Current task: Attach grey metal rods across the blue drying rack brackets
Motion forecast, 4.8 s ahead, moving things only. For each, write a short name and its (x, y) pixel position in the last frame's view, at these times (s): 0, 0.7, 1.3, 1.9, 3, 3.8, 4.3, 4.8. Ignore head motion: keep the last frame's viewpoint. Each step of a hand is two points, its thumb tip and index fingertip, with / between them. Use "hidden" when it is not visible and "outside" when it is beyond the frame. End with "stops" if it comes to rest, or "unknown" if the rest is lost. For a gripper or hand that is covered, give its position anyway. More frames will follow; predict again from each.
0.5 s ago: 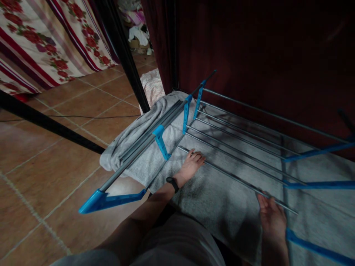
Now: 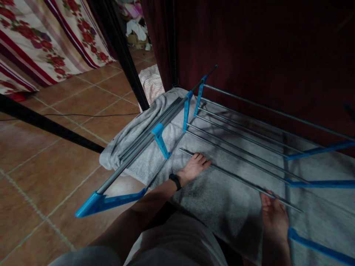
grey metal rod: (234, 177) (234, 177) (231, 175) (225, 168) (236, 158) (232, 150) (245, 145) (252, 145)
left hand: (207, 164)/(213, 166) (205, 165)/(211, 163) (203, 165)/(209, 164) (203, 163)/(209, 162) (212, 157)/(215, 154) (214, 147)/(217, 145) (216, 138)/(225, 134) (218, 135)/(226, 132)
right hand: (273, 196)/(275, 198) (273, 196)/(275, 198) (273, 196)/(275, 197) (276, 187)/(278, 194) (295, 167)/(299, 175) (300, 172)/(303, 176) (321, 184)/(336, 184) (320, 184)/(332, 182)

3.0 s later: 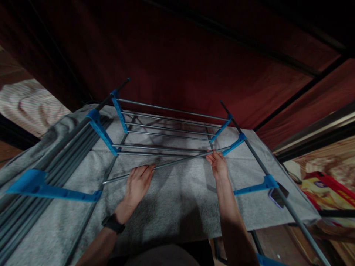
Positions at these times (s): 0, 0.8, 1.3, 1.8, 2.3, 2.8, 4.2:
grey metal rod: (175, 162) (170, 156) (176, 148) (181, 146) stops
left hand: (153, 172)/(156, 166) (151, 162)/(155, 157) (149, 152)/(157, 145) (151, 148)/(159, 142) (152, 145)/(159, 140) (152, 146)/(159, 141) (110, 141)/(109, 133)
right hand: (211, 150)/(216, 154) (215, 152)/(218, 153) (227, 154)/(233, 150) (227, 154)/(232, 149) (228, 154)/(231, 150) (226, 156)/(231, 150) (174, 147)/(172, 144)

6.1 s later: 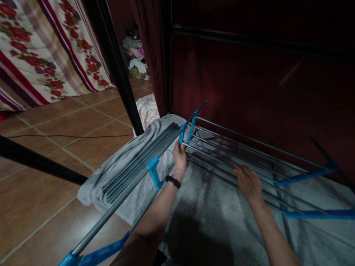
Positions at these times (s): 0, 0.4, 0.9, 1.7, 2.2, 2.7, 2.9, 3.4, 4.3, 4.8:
left hand: (182, 145)/(183, 139) (182, 145)/(183, 139) (183, 145)/(183, 140) (182, 145)/(183, 141) (182, 144)/(183, 141) (182, 144)/(182, 141) (182, 144)/(182, 141) (183, 144)/(182, 141) (181, 138)/(182, 140) (182, 138)/(182, 141)
right hand: (235, 171)/(232, 167) (235, 171)/(231, 167) (236, 170)/(230, 167) (235, 170)/(230, 165) (234, 170)/(230, 167) (232, 168)/(228, 166) (232, 168)/(228, 166) (240, 173)/(235, 165) (316, 210)/(312, 214) (323, 208)/(315, 215)

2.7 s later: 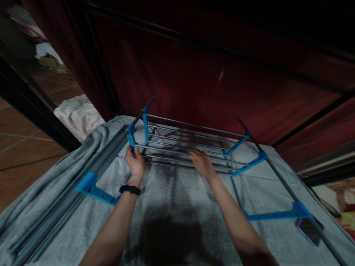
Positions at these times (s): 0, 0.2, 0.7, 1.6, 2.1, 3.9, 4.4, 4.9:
left hand: (137, 148)/(136, 145) (137, 148)/(136, 144) (138, 148)/(137, 145) (134, 142)/(136, 144) (134, 141)/(136, 145) (138, 155)/(143, 157) (139, 158)/(142, 155) (154, 182)/(150, 170)
right hand: (190, 157)/(187, 156) (190, 157)/(187, 156) (196, 159)/(192, 153) (245, 167)/(244, 170) (248, 164)/(245, 171) (231, 176)/(236, 178) (229, 177)/(234, 177) unknown

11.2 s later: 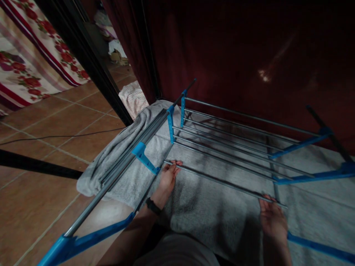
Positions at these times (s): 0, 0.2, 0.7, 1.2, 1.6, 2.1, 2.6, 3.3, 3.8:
grey metal rod: (221, 182) (220, 182) (215, 176) (212, 175) stops
left hand: (175, 163)/(175, 163) (179, 164)/(178, 164) (187, 165)/(182, 167) (189, 166)/(183, 166) (188, 166)/(185, 164) (189, 165)/(182, 167) (188, 166)/(185, 165) stops
right hand: (271, 202)/(272, 202) (271, 201)/(273, 202) (258, 197)/(261, 200) (257, 195)/(259, 202) (259, 197)/(259, 197) (262, 196)/(260, 199) (261, 197)/(259, 199) (262, 198)/(261, 196) (260, 198)/(262, 197)

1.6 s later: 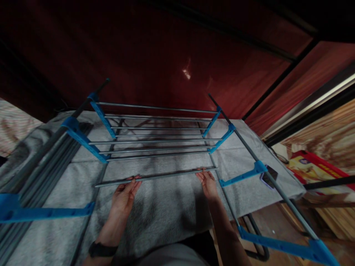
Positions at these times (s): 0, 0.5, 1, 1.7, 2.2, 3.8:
grey metal rod: (162, 176) (162, 176) (162, 175) (163, 177) (162, 177) (172, 176)
left hand: (135, 180)/(130, 181) (136, 179)/(128, 186) (135, 180)/(130, 181) (135, 179)/(131, 181) (136, 179)/(131, 180) (148, 178)/(147, 180)
right hand: (203, 171)/(204, 171) (204, 169)/(205, 172) (204, 170)/(204, 173) (204, 171)/(204, 170) (204, 172)/(205, 171) (192, 183)/(193, 177)

